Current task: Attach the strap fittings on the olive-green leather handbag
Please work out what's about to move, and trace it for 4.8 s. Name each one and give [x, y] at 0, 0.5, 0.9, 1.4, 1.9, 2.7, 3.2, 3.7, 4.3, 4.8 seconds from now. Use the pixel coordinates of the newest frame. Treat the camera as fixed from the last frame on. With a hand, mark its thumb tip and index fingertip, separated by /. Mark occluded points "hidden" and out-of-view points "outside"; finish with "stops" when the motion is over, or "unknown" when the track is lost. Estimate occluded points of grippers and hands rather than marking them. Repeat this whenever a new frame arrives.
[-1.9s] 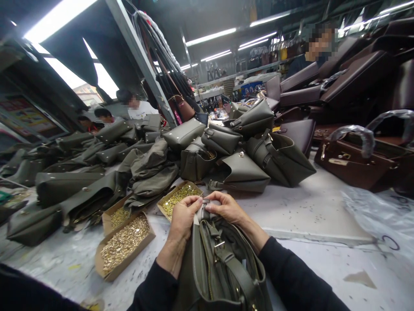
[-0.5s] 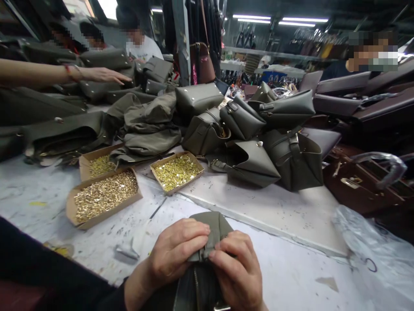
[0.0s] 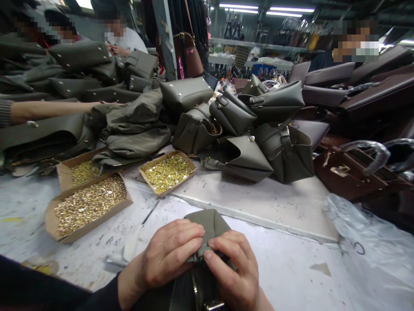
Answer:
olive-green leather handbag with buckled strap: [201, 268] [201, 266] [200, 264] [201, 265] [200, 265] [198, 268] [195, 276] [194, 280] [192, 284] [193, 283]
left hand: [195, 258]/[203, 246] [198, 260]/[202, 248] [198, 261]/[202, 248] [196, 264]/[202, 251] [196, 263]/[201, 252] [190, 264]/[198, 250] [182, 269]/[197, 267] [199, 230]/[206, 222] [195, 221]/[195, 216] [198, 220]/[198, 217]
right hand: [214, 259]/[204, 258] [217, 262]/[205, 256] [215, 263]/[204, 255] [216, 267]/[206, 259] [213, 264]/[207, 257] [219, 271]/[205, 265] [215, 277]/[201, 284] [211, 236]/[213, 221] [203, 222]/[199, 213] [203, 215]/[197, 214]

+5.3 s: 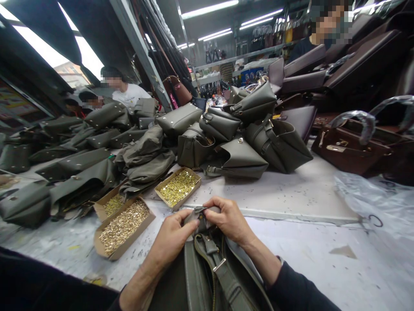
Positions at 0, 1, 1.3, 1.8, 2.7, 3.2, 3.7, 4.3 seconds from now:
olive-green leather handbag with buckled strap: [207, 266] [211, 267] [212, 267] [212, 269] [210, 274] [208, 275] stops
left hand: [200, 221]/[204, 215] [204, 217]/[205, 210] [203, 215]/[202, 208] [202, 216]/[200, 209] [198, 219]/[195, 212] stops
right hand: [207, 213]/[203, 213] [202, 213]/[203, 209] [203, 212]/[203, 207] [203, 216]/[205, 215] [197, 226]/[201, 222] [196, 227]/[198, 219] [196, 226]/[199, 219] [200, 221]/[200, 210]

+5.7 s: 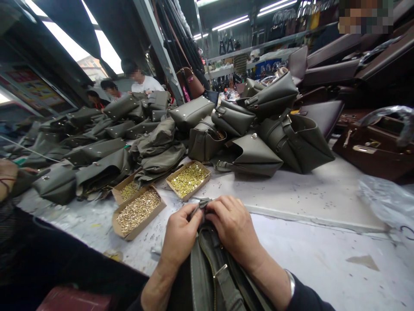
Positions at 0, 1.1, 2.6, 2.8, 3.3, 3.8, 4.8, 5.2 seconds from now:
olive-green leather handbag with buckled strap: [211, 268] [210, 269] [214, 269] [216, 268] [216, 264] [211, 256] [205, 252] [207, 254]
left hand: [203, 210]/[207, 207] [205, 211]/[207, 206] [201, 214]/[202, 207] [202, 216]/[203, 208] [204, 217]/[205, 208] [202, 224]/[204, 216] [207, 235]/[210, 224] [203, 241]/[211, 240]
right hand: [209, 214]/[209, 212] [210, 225]/[211, 228] [218, 223]/[204, 216] [220, 222]/[206, 216] [217, 226]/[205, 221] [218, 225]/[204, 221] [218, 230]/[208, 227] [224, 241]/[212, 241]

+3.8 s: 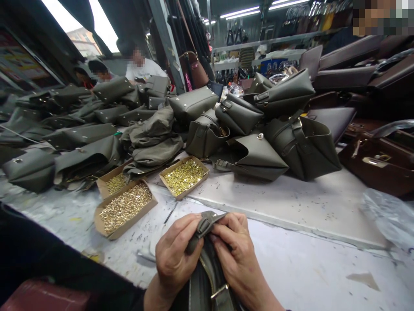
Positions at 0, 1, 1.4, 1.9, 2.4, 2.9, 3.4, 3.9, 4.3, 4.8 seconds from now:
olive-green leather handbag with buckled strap: [207, 273] [201, 268] [202, 269] [209, 270] [206, 264] [206, 264] [204, 259] stops
left hand: [198, 232]/[201, 223] [204, 247]/[208, 234] [199, 253]/[207, 251] [202, 255]/[211, 254] [194, 254]/[208, 247] [194, 254]/[211, 248] [194, 251]/[208, 243] [198, 252]/[208, 243] [201, 250]/[207, 243] [200, 248]/[204, 245]
right hand: [216, 233]/[202, 229] [217, 241]/[207, 238] [223, 255]/[210, 255] [231, 256]/[219, 252] [228, 253]/[213, 240] [228, 251]/[216, 239] [222, 252]/[214, 240] [211, 255]/[209, 244] [215, 250]/[214, 241] [211, 251]/[209, 245]

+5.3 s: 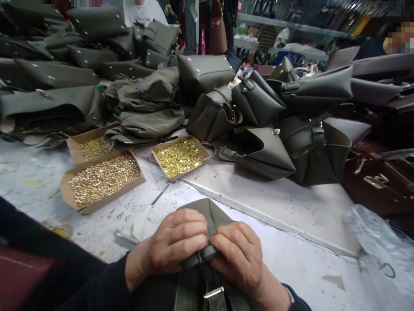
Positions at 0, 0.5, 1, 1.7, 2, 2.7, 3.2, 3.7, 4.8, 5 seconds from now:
olive-green leather handbag with buckled strap: [201, 266] [202, 268] [200, 267] [200, 266] [200, 265] [205, 276] [208, 283] [209, 283] [212, 300] [207, 294]
left hand: [203, 252]/[208, 245] [198, 254]/[206, 246] [189, 254]/[204, 247] [194, 258]/[204, 244] [197, 255]/[205, 243] [190, 258]/[201, 249] [196, 246]/[205, 242] [191, 211]/[189, 203] [206, 209]/[215, 191] [205, 199]/[209, 186]
right hand: [212, 256]/[209, 244] [214, 256]/[209, 245] [215, 254]/[210, 243] [211, 253]/[209, 241] [209, 256]/[209, 244] [215, 255]/[208, 251] [223, 252]/[213, 243] [201, 188]/[198, 193] [221, 205]/[217, 206] [215, 212]/[216, 214]

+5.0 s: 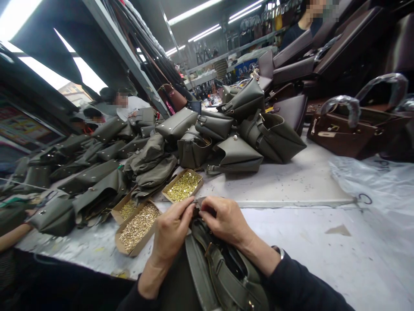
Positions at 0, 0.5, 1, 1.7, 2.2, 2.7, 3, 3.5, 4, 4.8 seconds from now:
olive-green leather handbag with buckled strap: [211, 265] [210, 262] [206, 259] [211, 255] [212, 254] [208, 255] [206, 258] [207, 259] [207, 258] [210, 256]
left hand: [193, 207]/[195, 198] [191, 203]/[191, 202] [189, 204]/[190, 204] [194, 206]/[196, 205] [196, 208]/[198, 206] [193, 208]/[195, 206] [196, 212]/[200, 209] [197, 213]/[201, 211] [199, 214]/[203, 212] [200, 213]/[204, 207]
right hand: [203, 213]/[203, 214] [199, 219]/[198, 212] [199, 218]/[196, 215] [202, 213]/[198, 213] [206, 215]/[202, 216] [205, 221]/[203, 225] [205, 221]/[201, 226] [206, 219]/[202, 222] [208, 218]/[203, 220] [208, 213]/[206, 218]

